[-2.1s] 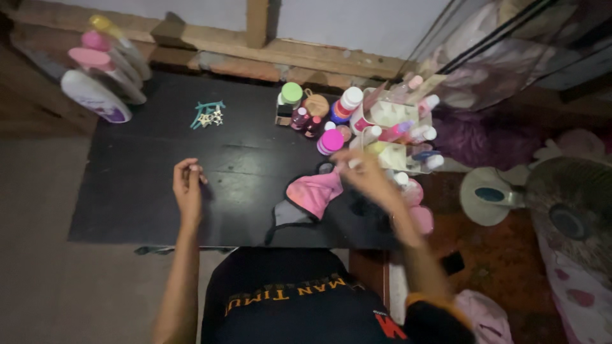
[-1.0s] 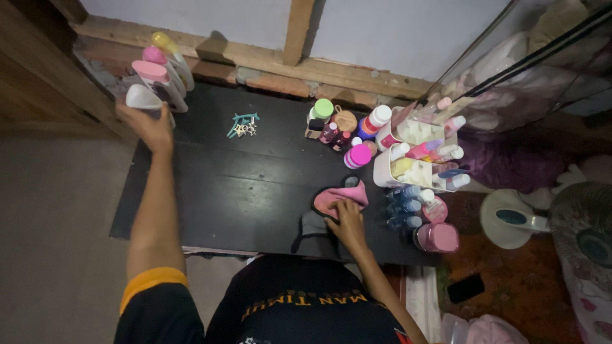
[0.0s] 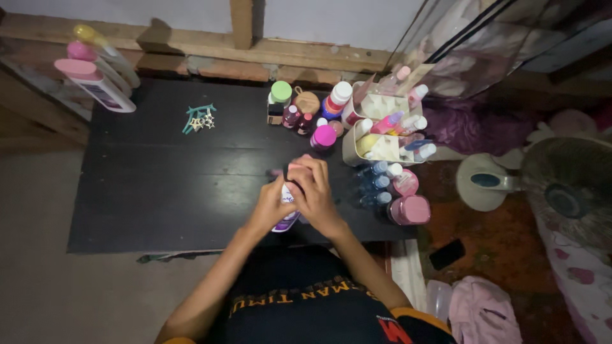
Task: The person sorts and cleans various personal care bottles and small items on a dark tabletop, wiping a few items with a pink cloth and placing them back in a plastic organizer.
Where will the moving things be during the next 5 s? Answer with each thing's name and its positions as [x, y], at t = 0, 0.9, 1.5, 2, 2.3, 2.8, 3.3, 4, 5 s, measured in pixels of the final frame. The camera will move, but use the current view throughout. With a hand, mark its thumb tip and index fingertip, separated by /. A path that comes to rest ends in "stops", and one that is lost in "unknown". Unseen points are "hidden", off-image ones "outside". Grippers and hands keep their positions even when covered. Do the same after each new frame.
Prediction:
pink and grey cloth: [298, 169] [296, 192] [296, 186] [285, 193] [302, 212] [293, 218] [288, 227] [298, 218] [288, 165]
white lotion bottle with purple label: [286, 205] [277, 180] [268, 177] [266, 178] [268, 181] [280, 187] [269, 179] [289, 165] [283, 170]
left hand: [303, 199]/[296, 169] [268, 169]/[272, 160] [240, 164]/[273, 156] [254, 170]/[275, 158] [246, 162]/[272, 149] [289, 180]/[284, 157] [264, 158]/[263, 147] [297, 156]/[284, 132] [279, 140]/[284, 127]
right hand: [289, 183]/[292, 173] [282, 211]/[284, 184] [265, 221]/[260, 197] [273, 182]/[278, 150] [291, 197]/[294, 171] [299, 172]/[286, 169] [291, 187]/[274, 187] [310, 192]/[302, 191] [283, 184]/[275, 166]

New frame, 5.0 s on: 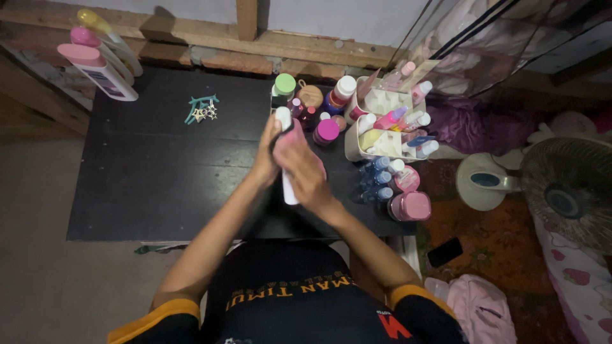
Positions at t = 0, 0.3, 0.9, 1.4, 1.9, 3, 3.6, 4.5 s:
pink and grey cloth: [292, 150] [297, 167] [297, 169] [300, 183] [298, 189] [296, 193] [291, 205] [290, 192]
white lotion bottle with purple label: [286, 157] [281, 153] [286, 137] [279, 152] [283, 150] [288, 155] [287, 170] [313, 159]
left hand: [283, 127]/[288, 114] [282, 122]/[287, 119] [274, 106]/[283, 111] [267, 117]/[282, 118] [284, 133]/[281, 121] [296, 144]/[287, 125] [299, 163]/[295, 145] [296, 179]/[295, 162]
right hand: [286, 170]/[279, 151] [287, 189]/[278, 174] [286, 200]/[285, 180] [287, 174]/[293, 146] [297, 153]/[298, 129] [306, 177]/[291, 174] [300, 178]/[299, 161] [322, 166]/[345, 133]

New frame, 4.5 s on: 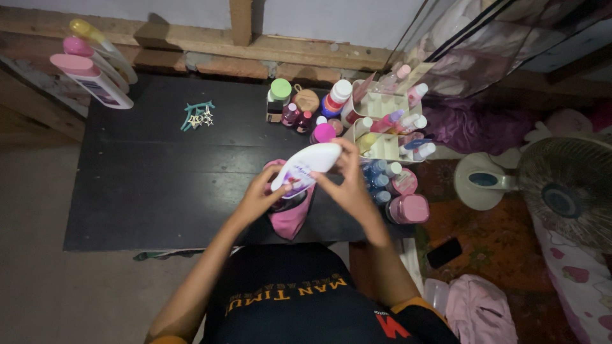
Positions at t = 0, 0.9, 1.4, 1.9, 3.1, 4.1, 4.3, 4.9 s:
pink and grey cloth: [290, 208] [290, 208] [290, 208] [290, 208] [290, 208] [278, 198] [278, 197] [287, 184]
white lotion bottle with purple label: [306, 167] [443, 89] [434, 95] [425, 98] [412, 105] stops
Vaseline bottle with wide pale pink cap: [93, 82] [93, 82] [93, 82] [93, 82] [63, 79] [172, 141] [235, 161] [271, 193]
left hand: [290, 187]/[289, 171] [246, 181]/[248, 173] [245, 182]/[247, 174] [246, 183]/[249, 175] [92, 85]/[23, 62] [189, 137]/[153, 119] [238, 165]/[224, 144] [276, 193]/[268, 175]
right hand: [315, 174]/[337, 141] [445, 87]/[471, 67] [434, 95]/[452, 82] [427, 100]/[436, 92] [366, 127]/[367, 111] [278, 193]/[282, 189] [299, 178]/[301, 172] [278, 203]/[276, 197]

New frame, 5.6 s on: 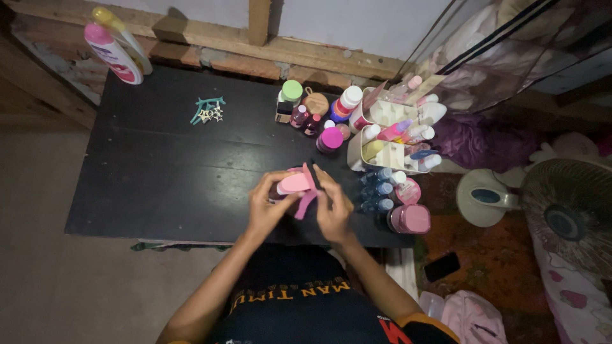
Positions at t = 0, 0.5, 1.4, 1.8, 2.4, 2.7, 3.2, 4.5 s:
pink and grey cloth: [309, 189] [301, 190] [290, 180] [295, 175] [299, 182] [295, 202] [292, 209] [290, 199]
Vaseline bottle with wide pale pink cap: [291, 186] [288, 188] [276, 192] [279, 193] [291, 180] [290, 168] [281, 173] [280, 182]
left hand: [299, 192]/[290, 175] [298, 194]/[288, 175] [252, 168]/[276, 148] [252, 159]/[280, 143] [272, 135]/[303, 130] [269, 130]/[299, 123] [266, 137]/[278, 127] [258, 143]/[284, 135]
right hand: [318, 186]/[318, 180] [314, 180]/[312, 172] [285, 197]/[282, 188] [293, 194]/[289, 187] [296, 196]/[292, 188] [296, 216]/[293, 213] [304, 195]/[306, 180] [293, 195]/[290, 182]

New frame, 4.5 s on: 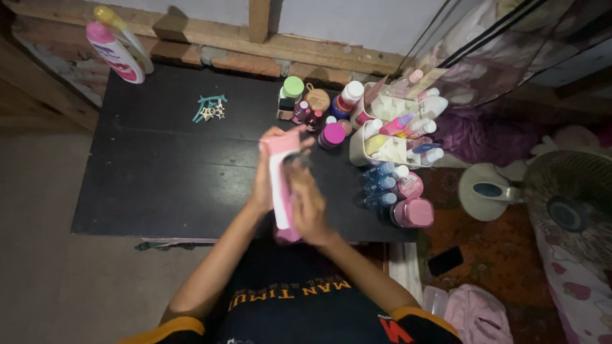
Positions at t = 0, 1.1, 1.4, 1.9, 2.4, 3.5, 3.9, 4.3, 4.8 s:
pink and grey cloth: [292, 196] [292, 213] [292, 213] [286, 215] [287, 220] [291, 210] stops
Vaseline bottle with wide pale pink cap: [281, 179] [279, 167] [276, 169] [277, 162] [288, 165] [470, 80] [449, 90] [441, 94] [440, 93]
left hand: [259, 140]/[284, 132] [259, 164]/[259, 142] [264, 174]/[260, 148] [266, 171]/[266, 146] [284, 169]/[285, 142] [259, 158]/[260, 142] [229, 162]/[229, 149] [233, 163]/[232, 150] [238, 164]/[238, 151]
right hand: [295, 192]/[291, 178] [309, 191]/[297, 183] [314, 195]/[307, 185] [309, 197]/[300, 189] [310, 188]/[308, 182] [498, 84]/[519, 61] [464, 80]/[484, 70] [451, 84]/[471, 75] [448, 81]/[471, 73]

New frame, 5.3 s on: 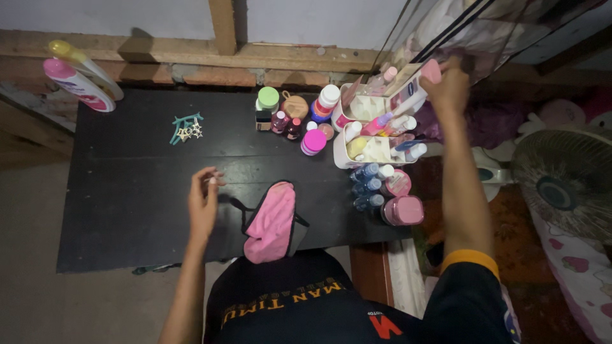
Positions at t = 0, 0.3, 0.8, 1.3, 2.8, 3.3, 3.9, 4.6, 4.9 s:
pink and grey cloth: [272, 223] [272, 223] [272, 223] [272, 223] [263, 219] [270, 220] [309, 175] [276, 191] [267, 196]
Vaseline bottle with wide pale pink cap: [414, 91] [415, 90] [411, 92] [406, 94] stops
white bottle with round bright pink cap: [79, 86] [79, 86] [79, 86] [79, 86] [62, 92] [131, 159] [270, 209] [272, 217] [285, 237]
left hand: [214, 180]/[214, 170] [213, 182]/[212, 171] [215, 184]/[215, 174] [215, 184]/[215, 175] [73, 91]/[46, 74] [142, 158]/[123, 146] [279, 206]/[269, 185] [283, 208]/[272, 189] [281, 209]/[278, 192]
right hand: [421, 78]/[442, 69] [423, 79]/[442, 72] [417, 86]/[435, 72] [408, 93]/[423, 74] [289, 196]/[292, 185] [288, 202]/[294, 195] [318, 179]/[312, 172] [289, 202]/[286, 186] [284, 208]/[273, 189]

